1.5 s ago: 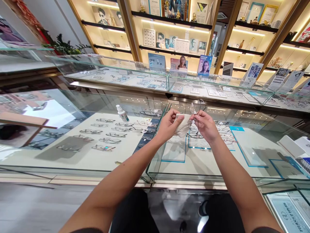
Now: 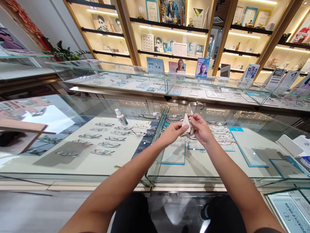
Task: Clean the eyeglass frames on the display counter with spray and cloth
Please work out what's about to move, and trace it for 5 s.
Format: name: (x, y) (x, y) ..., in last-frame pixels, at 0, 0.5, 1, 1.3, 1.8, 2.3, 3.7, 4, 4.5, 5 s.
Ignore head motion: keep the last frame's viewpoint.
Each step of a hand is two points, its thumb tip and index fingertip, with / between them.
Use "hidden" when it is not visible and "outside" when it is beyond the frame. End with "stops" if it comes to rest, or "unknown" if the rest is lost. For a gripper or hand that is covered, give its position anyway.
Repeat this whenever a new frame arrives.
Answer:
beige cleaning cloth: (186, 124) (186, 126) (186, 129) (186, 129) (185, 128) (182, 128) (178, 118) stops
thin dark-rimmed eyeglasses: (192, 116) (191, 118) (191, 120) (191, 120) (190, 120) (188, 122) (185, 122) stops
left hand: (190, 125)/(188, 129) (191, 130)/(191, 124) (189, 125)/(188, 130) (191, 128)/(191, 123) (193, 129)/(190, 126) (186, 121)/(186, 126) (179, 115)/(180, 121) (185, 124)/(183, 120) (178, 114)/(183, 119) (185, 121)/(185, 119)
right hand: (190, 117)/(192, 120) (189, 117)/(190, 119) (188, 118)/(190, 121) (189, 118)/(190, 119) (188, 118)/(189, 119) (187, 119)/(190, 123) (183, 124)/(187, 127) (180, 127)/(184, 130) (181, 127)/(185, 130) (183, 125)/(186, 129)

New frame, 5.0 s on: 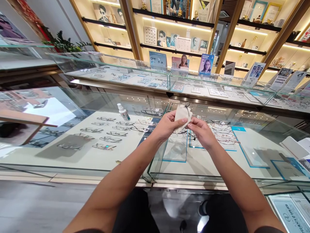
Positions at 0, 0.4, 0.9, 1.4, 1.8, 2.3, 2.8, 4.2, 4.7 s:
beige cleaning cloth: (182, 116) (181, 115) (179, 118) (180, 118) (174, 110) (191, 155) stops
thin dark-rimmed eyeglasses: (188, 120) (188, 120) (185, 122) (186, 122) (194, 117) (204, 115) (185, 112) (200, 74) (200, 76)
left hand: (189, 119)/(188, 117) (187, 118)/(185, 113) (181, 112)/(182, 116) (186, 114)/(184, 114) (173, 103)/(178, 108) (194, 146)/(192, 144) (181, 118)/(180, 117) (195, 83)/(175, 58) (197, 87)/(176, 61)
right hand: (186, 123)/(189, 127) (186, 123)/(190, 127) (182, 127)/(186, 131) (183, 126)/(185, 129) (195, 118)/(194, 118) (205, 110)/(205, 112) (197, 118)/(200, 121) (214, 91)/(228, 71) (215, 92)/(229, 73)

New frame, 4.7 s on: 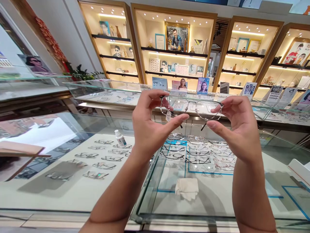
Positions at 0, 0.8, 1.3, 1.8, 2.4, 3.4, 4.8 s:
thin dark-rimmed eyeglasses: (192, 107) (196, 102) (196, 100) (194, 100) (192, 101) (197, 99) (196, 95)
left hand: (189, 116)/(170, 95) (186, 113)/(171, 89) (186, 114)/(168, 88) (186, 113)/(168, 88) (188, 114)/(169, 88) (181, 110)/(169, 87) (184, 111)/(165, 79)
right hand: (206, 121)/(219, 103) (210, 117)/(226, 97) (212, 113)/(224, 94) (214, 111)/(220, 92) (211, 111)/(216, 95) (213, 112)/(225, 90) (212, 113)/(228, 88)

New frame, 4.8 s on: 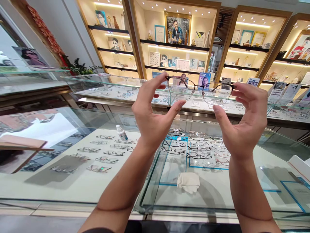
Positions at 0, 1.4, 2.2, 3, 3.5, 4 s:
thin dark-rimmed eyeglasses: (200, 89) (197, 91) (197, 90) (194, 92) (192, 94) (192, 94)
left hand: (187, 106)/(167, 72) (189, 109)/(166, 75) (185, 102)/(171, 76) (186, 103)/(168, 77) (186, 102)/(163, 75) (187, 105)/(162, 78)
right hand: (215, 108)/(233, 82) (214, 107)/(227, 83) (211, 107)/(222, 85) (208, 107)/(219, 88) (206, 107)/(219, 86) (210, 104)/(219, 87)

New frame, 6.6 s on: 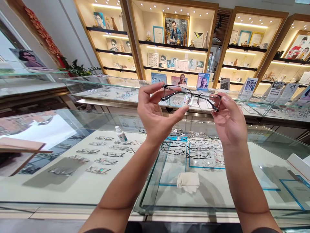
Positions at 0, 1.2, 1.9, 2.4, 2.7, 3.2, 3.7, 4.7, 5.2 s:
thin dark-rimmed eyeglasses: (191, 98) (198, 116) hidden (204, 98) (181, 103) (145, 132) (144, 132) (144, 138) (144, 138)
thin metal eyeglasses with black temples: hidden hidden hidden (149, 131) (149, 131) hidden hidden hidden (175, 120)
left hand: (191, 114)/(164, 84) (184, 103)/(189, 103) (186, 109)/(190, 119) (194, 146)/(192, 146) (193, 161)/(193, 162) (199, 165)/(198, 165) (200, 167)/(198, 166) unknown
right hand: (221, 97)/(213, 94) (192, 120)/(188, 99) (190, 122)/(184, 110) (203, 110)/(205, 104) (194, 113)/(197, 109) (161, 133)/(162, 132) (157, 137)/(159, 135) (159, 129)/(158, 127) (179, 122)/(177, 123)

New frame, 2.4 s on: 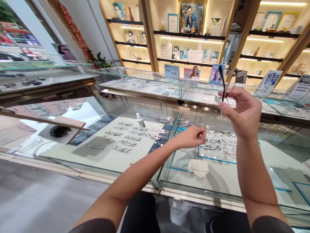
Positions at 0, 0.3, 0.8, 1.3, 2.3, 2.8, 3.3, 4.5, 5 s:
thin dark-rimmed eyeglasses: (226, 87) (201, 93) (161, 121) (159, 121) (160, 126) stops
thin metal eyeglasses with black temples: (165, 121) (165, 121) hidden hidden hidden (187, 112) (196, 134) (191, 131) (192, 128)
left hand: (204, 139)/(202, 139) (202, 152)/(202, 153) (207, 157)/(206, 157) (208, 159)/(206, 158) unknown
right hand: (218, 103)/(220, 97) (208, 106)/(211, 102) (173, 124)/(174, 123) (169, 127)/(171, 126) (171, 120)/(170, 119) (191, 115)/(189, 115) (200, 135)/(195, 134) (201, 133)/(202, 136) (201, 131)/(202, 134)

